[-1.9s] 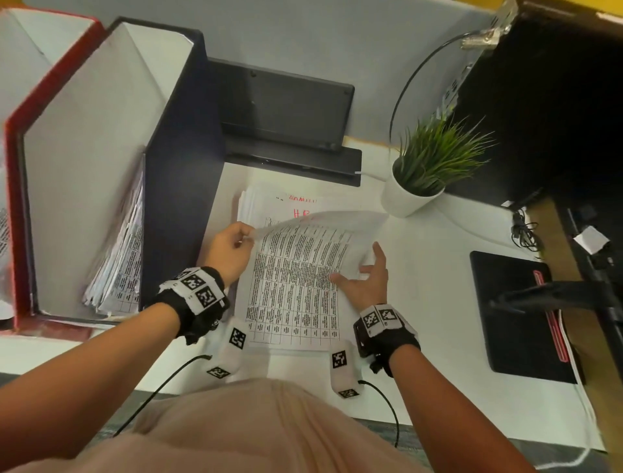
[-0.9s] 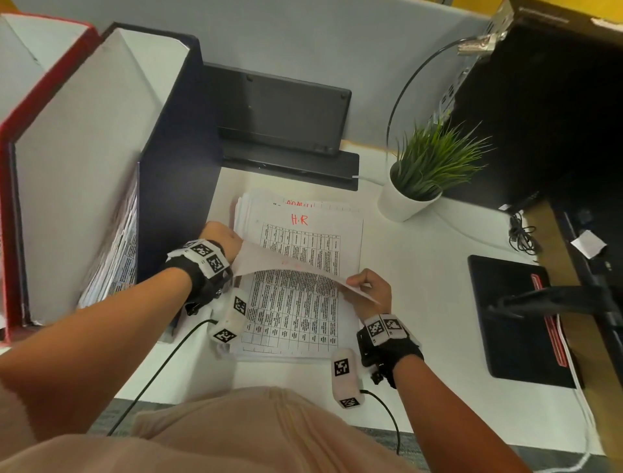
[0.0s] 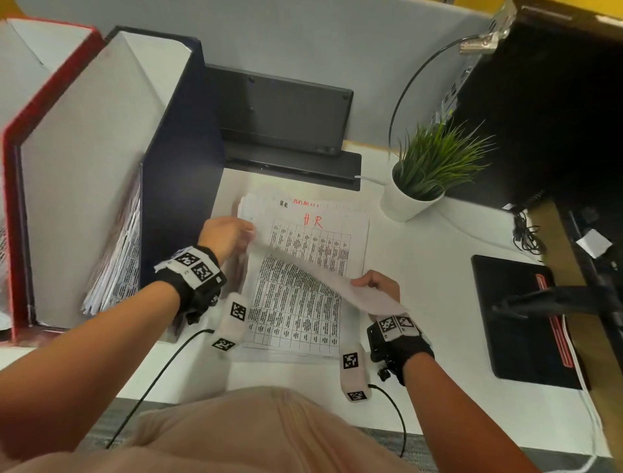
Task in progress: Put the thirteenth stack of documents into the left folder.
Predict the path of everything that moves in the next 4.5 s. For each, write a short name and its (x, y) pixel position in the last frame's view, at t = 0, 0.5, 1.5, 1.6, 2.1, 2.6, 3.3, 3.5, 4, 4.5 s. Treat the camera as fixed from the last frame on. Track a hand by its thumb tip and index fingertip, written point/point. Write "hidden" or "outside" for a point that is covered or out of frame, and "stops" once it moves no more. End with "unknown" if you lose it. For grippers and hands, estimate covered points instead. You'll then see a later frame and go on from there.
stack of printed sheets marked HR: (299, 291) (303, 301) (302, 286) (304, 286) (301, 297) (300, 297) (305, 290) (306, 290) (318, 251) (317, 229)
left hand: (247, 226)/(255, 230) (259, 249)/(251, 255) (258, 243)/(259, 236) (260, 244)/(265, 238) (241, 225)/(253, 241) (260, 248)/(250, 252) (262, 247)/(268, 236) (261, 248)/(270, 238) (281, 241)/(284, 219) (274, 224)/(269, 205)
right hand: (358, 286)/(361, 284) (359, 289)/(367, 290) (350, 281)/(359, 284) (340, 282)/(356, 274) (354, 290)/(355, 290) (350, 289)/(355, 282) (340, 282)/(355, 278) (341, 281)/(365, 260) (361, 239)/(370, 226) (349, 225)/(365, 211)

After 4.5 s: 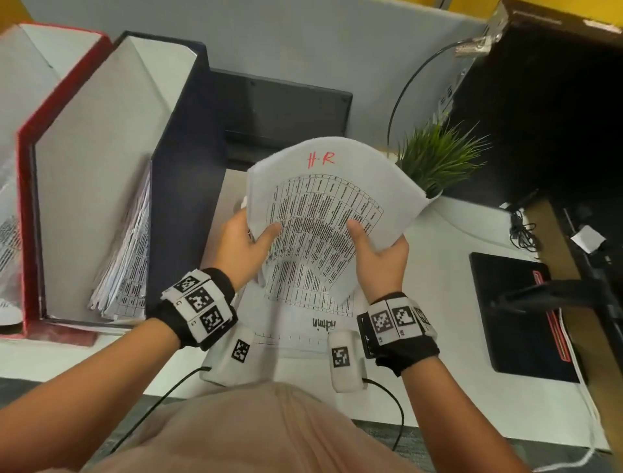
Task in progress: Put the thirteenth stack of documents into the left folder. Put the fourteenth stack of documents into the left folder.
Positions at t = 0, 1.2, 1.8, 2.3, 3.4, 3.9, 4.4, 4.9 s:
stack of printed sheets marked HR: (319, 224) outside (4, 213) outside (6, 245) (6, 245) (6, 245) hidden
stack of printed sheets marked ADMIN in red and black: (300, 302) (300, 302) (300, 302) (300, 302) (300, 302) (302, 271) (301, 284) (303, 286)
left hand: (277, 220)/(273, 202) outside (3, 208)/outside outside (261, 247)/(251, 256) (256, 246)/(265, 249) (239, 248)/(255, 245) (263, 244)/(256, 251)
right hand: (350, 220)/(365, 207) (332, 263)/(348, 252) (325, 291)/(352, 265) (328, 290)/(356, 262) (321, 303)/(355, 259) (320, 288)/(345, 252) (347, 283)/(346, 282) (350, 284)/(349, 277)

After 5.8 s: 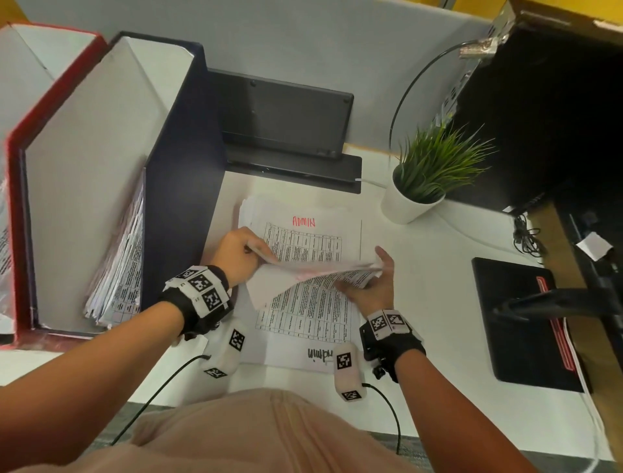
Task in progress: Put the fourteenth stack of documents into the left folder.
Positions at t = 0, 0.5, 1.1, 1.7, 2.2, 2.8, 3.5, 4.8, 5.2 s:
stack of printed sheets marked ADMIN in red and black: (304, 293) (305, 302) (305, 301) (304, 301) (307, 307) (306, 297) (313, 261) (322, 158) (127, 73)
left hand: (260, 257)/(275, 255) (259, 238)/(246, 253) (263, 241)/(264, 237) (242, 252)/(259, 251) (266, 247)/(251, 257) (256, 250)/(258, 249) (274, 249)/(269, 226) (253, 189)/(251, 179) (50, 100)/(28, 77)
right hand: (337, 285)/(368, 254) (353, 290)/(358, 291) (354, 289)/(352, 286) (346, 281)/(347, 270) (355, 295)/(359, 292) (346, 281)/(355, 275) (349, 253)/(356, 242) (339, 210)/(354, 189) (336, 256)/(349, 246)

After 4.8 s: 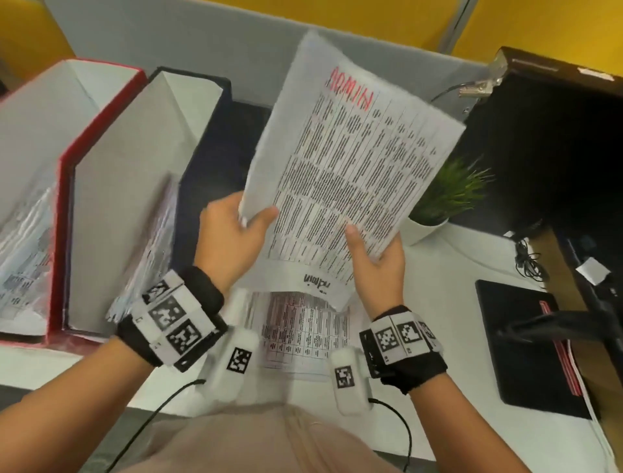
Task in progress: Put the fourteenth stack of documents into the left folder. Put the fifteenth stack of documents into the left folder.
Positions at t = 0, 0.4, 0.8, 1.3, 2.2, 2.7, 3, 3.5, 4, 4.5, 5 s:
stack of printed sheets marked ADMIN in red and black: (339, 180) (174, 105) (138, 210) (162, 237) (137, 262) stops
stack of printed sheets marked HR: (297, 327) (297, 327) (297, 327) (297, 327) (297, 327) (297, 327) (308, 299) (307, 302) (308, 307) (309, 298) (312, 307)
left hand: (274, 206)/(272, 197) (114, 126)/(96, 107) (129, 226)/(109, 212) (141, 248)/(141, 246) (270, 261)/(261, 264) (275, 251)/(268, 266) (271, 247)/(279, 243) (241, 255)/(254, 248) (280, 268)/(262, 270) (269, 256)/(277, 257) (259, 253)/(265, 256)
right hand: (351, 228)/(365, 210) (345, 273)/(357, 264) (333, 309)/(366, 287) (335, 313)/(369, 286) (333, 315)/(367, 288) (331, 315)/(368, 279) (329, 314)/(364, 273) (358, 303)/(356, 302) (364, 300)/(363, 291) (346, 296)/(369, 283) (360, 303)/(367, 302)

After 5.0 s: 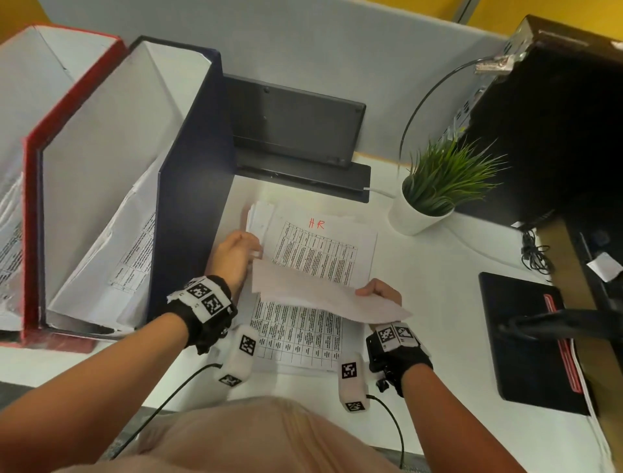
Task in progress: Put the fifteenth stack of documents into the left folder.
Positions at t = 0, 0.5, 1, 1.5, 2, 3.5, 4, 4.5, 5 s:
stack of printed sheets marked HR: (307, 304) (308, 311) (308, 305) (311, 307) (309, 308) (308, 308) (309, 303) (321, 263) (326, 231)
left hand: (253, 243)/(259, 247) (276, 244)/(271, 240) (260, 266)/(273, 265) (275, 246)/(269, 249) (271, 251)/(264, 260) (279, 248)/(267, 241) (263, 255)/(271, 255) (292, 221)/(292, 217) (285, 225)/(283, 207)
right hand: (358, 296)/(365, 297) (361, 296)/(362, 295) (360, 288)/(364, 270) (363, 298)/(363, 293) (360, 296)/(360, 289) (349, 293)/(363, 297) (351, 290)/(378, 279) (362, 254)/(365, 244) (352, 233)/(365, 217)

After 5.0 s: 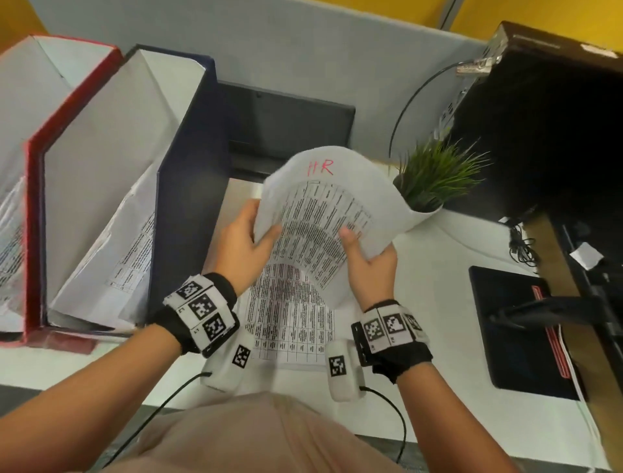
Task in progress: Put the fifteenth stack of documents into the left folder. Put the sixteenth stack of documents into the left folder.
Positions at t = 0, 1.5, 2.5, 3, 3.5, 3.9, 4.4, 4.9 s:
stack of printed sheets marked HR: (319, 226) outside outside (8, 290) stops
stack of printed sheets marked ADMIN in red: (287, 317) (287, 317) (287, 317) (287, 317) (287, 317) (295, 301) stops
left hand: (280, 221)/(277, 204) outside (79, 75)/(88, 71) (260, 258)/(248, 261) (260, 251)/(248, 264) (253, 256)/(265, 254) (267, 246)/(253, 257) (263, 244)/(264, 239)
right hand: (344, 228)/(356, 212) (323, 302)/(347, 275) (322, 305)/(354, 274) (321, 307)/(354, 278) (322, 306)/(353, 269) (330, 289)/(368, 259) (351, 295)/(356, 296) (352, 296)/(350, 290)

